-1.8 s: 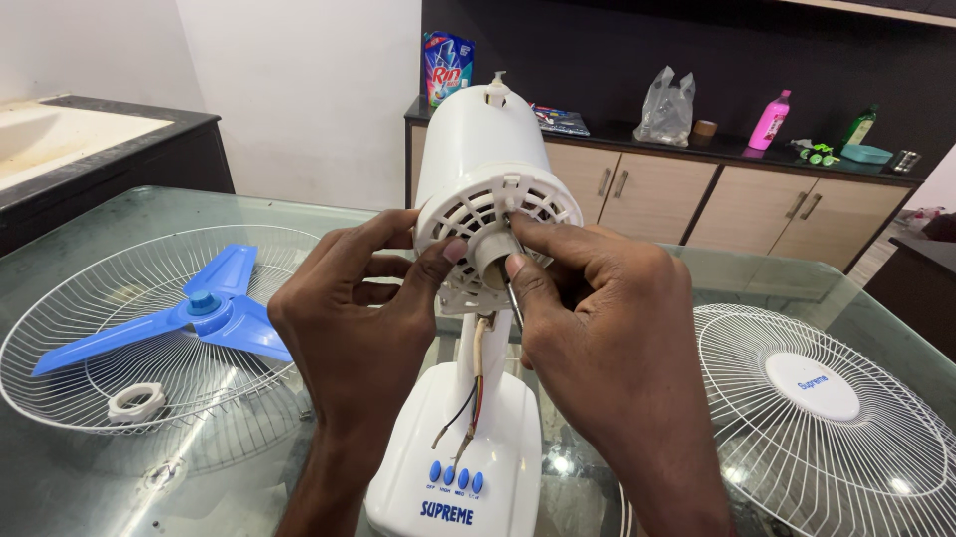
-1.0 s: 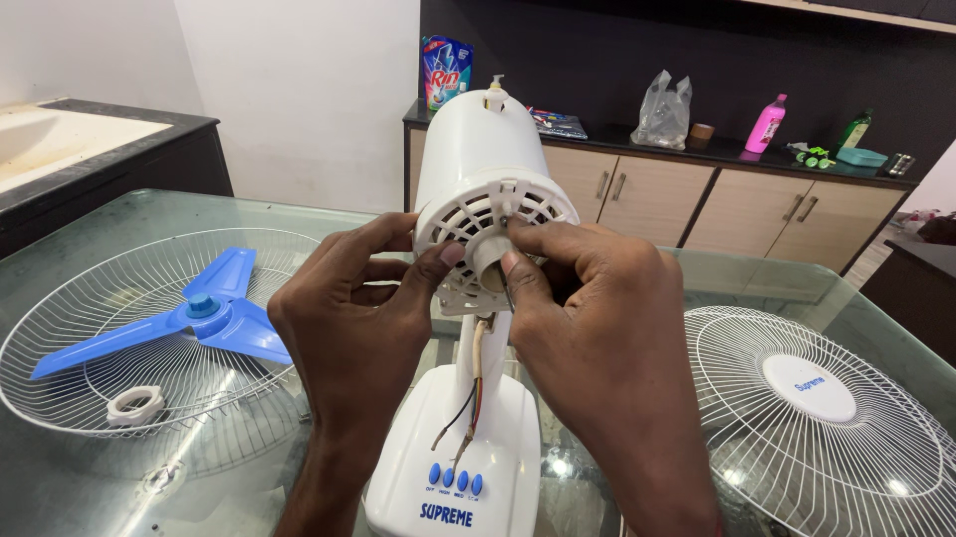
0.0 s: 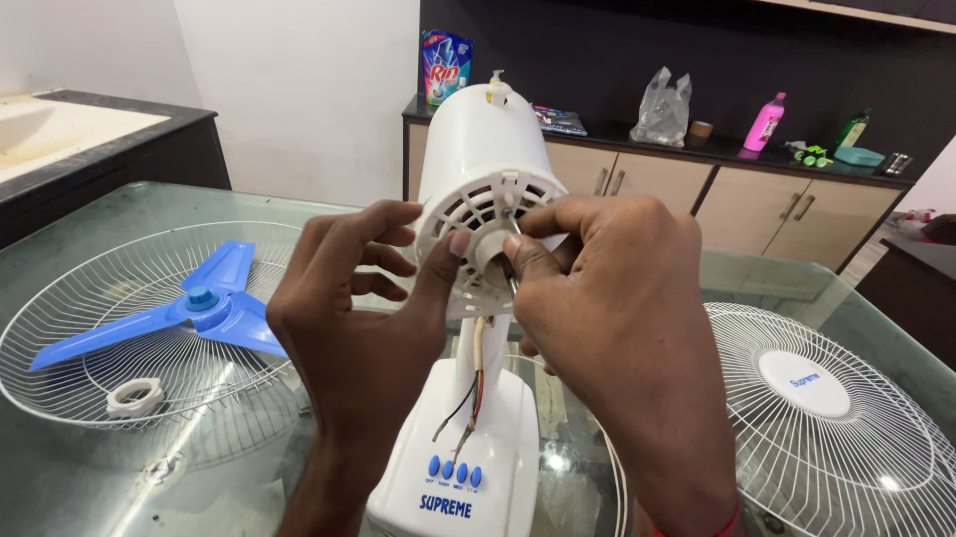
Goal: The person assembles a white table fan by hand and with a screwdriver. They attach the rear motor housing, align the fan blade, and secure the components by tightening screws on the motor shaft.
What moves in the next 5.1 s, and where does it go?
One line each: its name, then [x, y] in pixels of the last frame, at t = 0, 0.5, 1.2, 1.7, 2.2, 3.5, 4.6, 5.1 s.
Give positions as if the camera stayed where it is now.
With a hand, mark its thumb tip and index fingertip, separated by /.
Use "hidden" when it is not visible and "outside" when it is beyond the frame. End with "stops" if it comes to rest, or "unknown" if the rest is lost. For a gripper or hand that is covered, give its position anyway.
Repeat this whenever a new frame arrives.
green screwdriver: [515, 230] [517, 232] [504, 238] [630, 278] [722, 253] [589, 317] [573, 324] [570, 321]
left hand: [459, 238]/[413, 210] [484, 257]/[456, 236] [468, 250]/[424, 226] [468, 249]/[424, 221] [466, 249]/[423, 221] [469, 251]/[422, 220] stops
right hand: [512, 246]/[515, 229] [508, 240]/[528, 218] [494, 258]/[511, 254] [583, 273]/[614, 232] [714, 245]/[767, 214] [546, 293]/[625, 317] [545, 299]/[606, 344] [539, 304]/[601, 347]

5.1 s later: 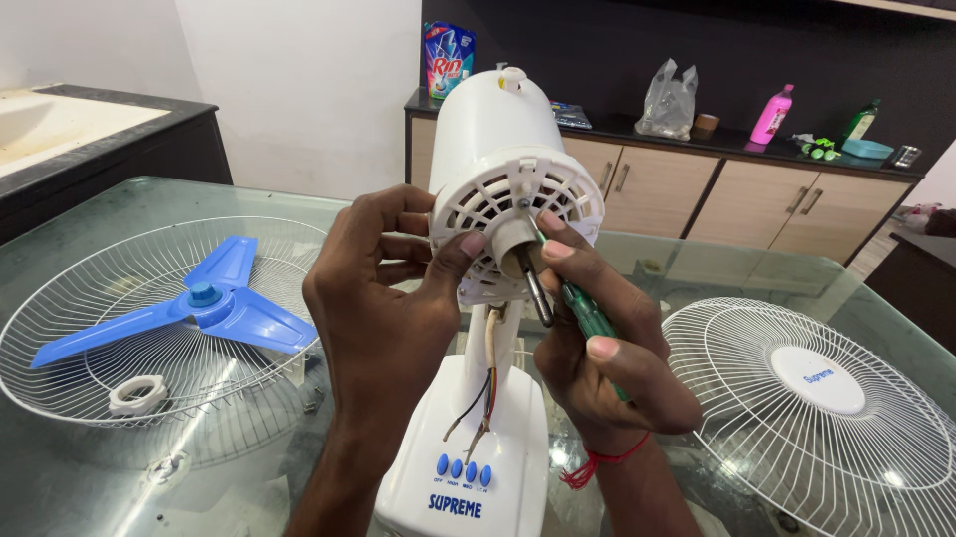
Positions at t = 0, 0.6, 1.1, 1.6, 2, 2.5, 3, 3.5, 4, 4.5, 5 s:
green screwdriver: [583, 309] [583, 304] [588, 303] [593, 304] [586, 306] [587, 297] [592, 295] [591, 290] [612, 294] [635, 291] [646, 274]
right hand: [550, 291]/[615, 334] [550, 283]/[614, 329] [553, 278]/[620, 321] [552, 277]/[620, 320] [536, 279]/[612, 310] [526, 293]/[616, 291] [545, 268]/[626, 290] [547, 265]/[630, 311] [565, 262]/[657, 313] [587, 266]/[674, 302] [599, 249]/[704, 280]

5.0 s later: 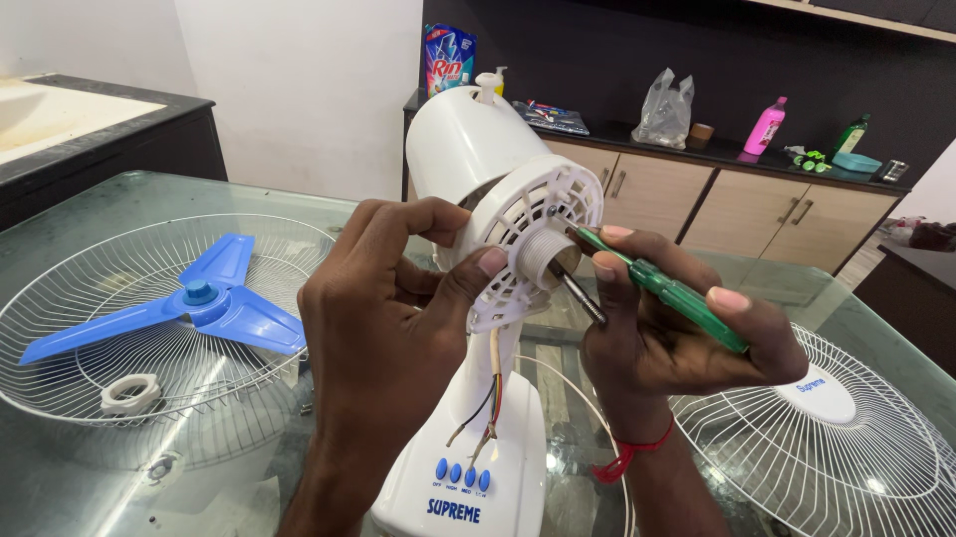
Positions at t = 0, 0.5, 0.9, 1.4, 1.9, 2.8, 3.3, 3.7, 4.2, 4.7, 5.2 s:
green screwdriver: [657, 285] [664, 274] [667, 272] [662, 271] [659, 276] [667, 254] [665, 256] [651, 252] [654, 259] [646, 266] [644, 273]
left hand: [496, 254]/[461, 221] [508, 249]/[470, 222] [506, 255]/[470, 224] [493, 254]/[460, 225] [491, 252]/[459, 224] [513, 268]/[466, 236] [501, 271]/[458, 240] [493, 268]/[451, 237] [494, 276]/[454, 243] [493, 274]/[452, 245] [497, 290]/[444, 206]
right hand: [610, 259]/[715, 293] [617, 245]/[720, 282] [620, 245]/[727, 281] [617, 250]/[730, 274] [617, 257]/[710, 285] [670, 248]/[726, 248] [653, 250]/[722, 259] [645, 252]/[716, 260] [649, 264]/[718, 270] [646, 268]/[678, 269] [687, 296]/[714, 264]

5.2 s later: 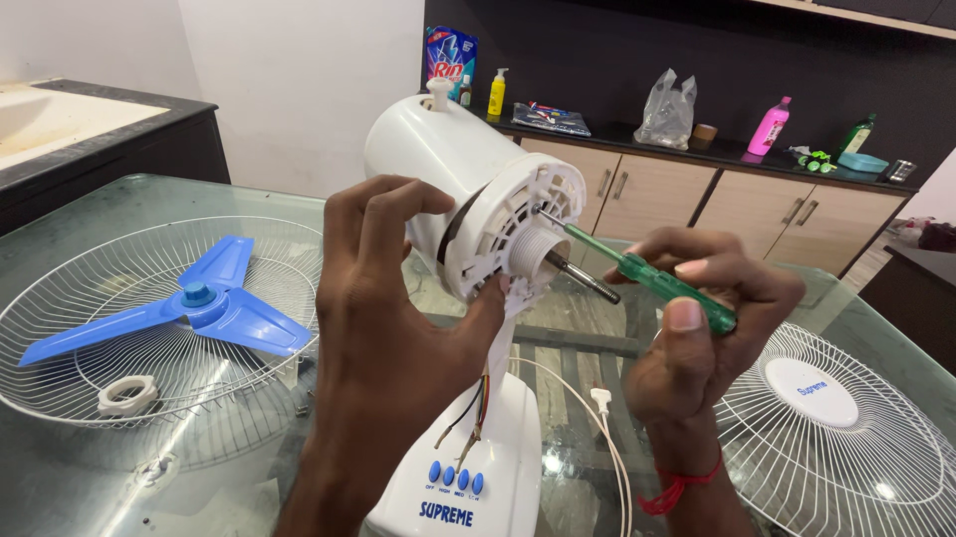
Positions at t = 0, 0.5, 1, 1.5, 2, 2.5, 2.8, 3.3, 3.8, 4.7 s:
white table fan body: [497, 340] [493, 341] [497, 336] [497, 338] [495, 338] [496, 339] [501, 336] [501, 337] [506, 342] [501, 369]
green screwdriver: [642, 273] [641, 276] [614, 281] [596, 290] [594, 299] [591, 292] [591, 282] [609, 297] [589, 278] [591, 309]
left hand: [496, 289]/[443, 205] [489, 277]/[443, 196] [487, 277]/[453, 186] [493, 276]/[456, 191] [487, 278]/[460, 188] [487, 276]/[473, 177] [493, 272]/[517, 186] [491, 275]/[508, 188] [498, 288]/[487, 176] [519, 292]/[481, 191]
right hand: [684, 296]/[712, 265] [645, 294]/[676, 271] [592, 293]/[648, 305] [584, 306]/[628, 308] [575, 312]/[613, 326] [560, 307]/[610, 316] [552, 289]/[604, 295] [582, 282]/[616, 284] [573, 293]/[607, 293] [570, 309]/[612, 334]

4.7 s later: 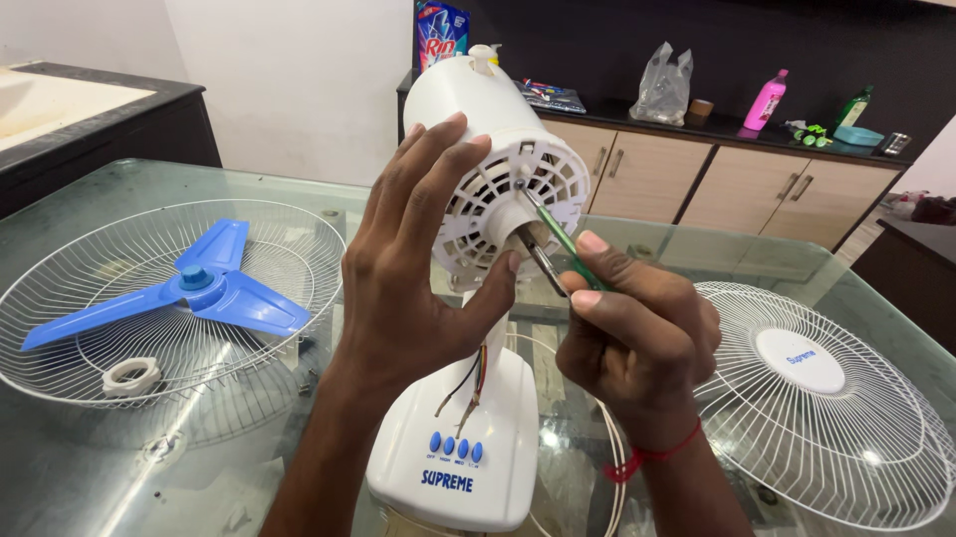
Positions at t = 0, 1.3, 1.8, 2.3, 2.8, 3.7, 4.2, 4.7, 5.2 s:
green screwdriver: [581, 265] [551, 221] [572, 263] [578, 258] [578, 258] [646, 277] [610, 261] [594, 261] [574, 262]
right hand: [561, 267]/[601, 288] [577, 258]/[590, 279] [527, 282]/[565, 278] [544, 272]/[585, 276] [547, 275]/[586, 280] [601, 239]/[722, 247] [568, 265]/[630, 246] [569, 267]/[574, 228] [560, 286]/[577, 270]

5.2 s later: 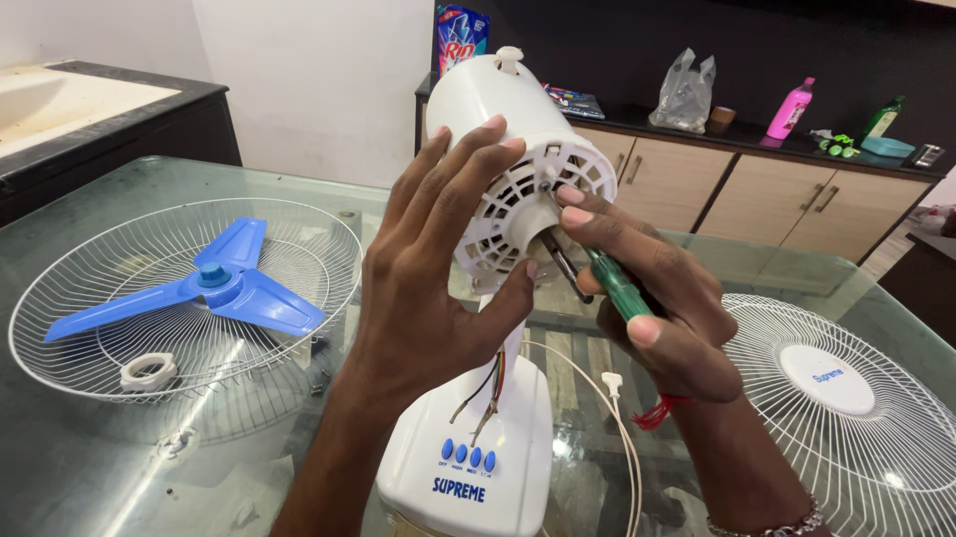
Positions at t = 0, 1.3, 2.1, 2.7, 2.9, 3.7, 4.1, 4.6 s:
white table fan body: [509, 346] [512, 315] [506, 317] stops
green screwdriver: [611, 277] [605, 234] [605, 264] [583, 221] [573, 217] [634, 268] [656, 235] [616, 240]
left hand: [531, 265]/[506, 153] [502, 230]/[489, 153] [502, 229]/[493, 151] [496, 229]/[491, 151] [497, 227]/[491, 150] [476, 227]/[472, 146] [480, 264]/[435, 161] [466, 258]/[450, 173]
right hand: [595, 302]/[615, 287] [605, 266]/[631, 238] [580, 259]/[611, 284] [582, 259]/[601, 232] [571, 271]/[589, 228] [585, 239]/[593, 218] [596, 250]/[623, 229] [576, 239]/[588, 205]

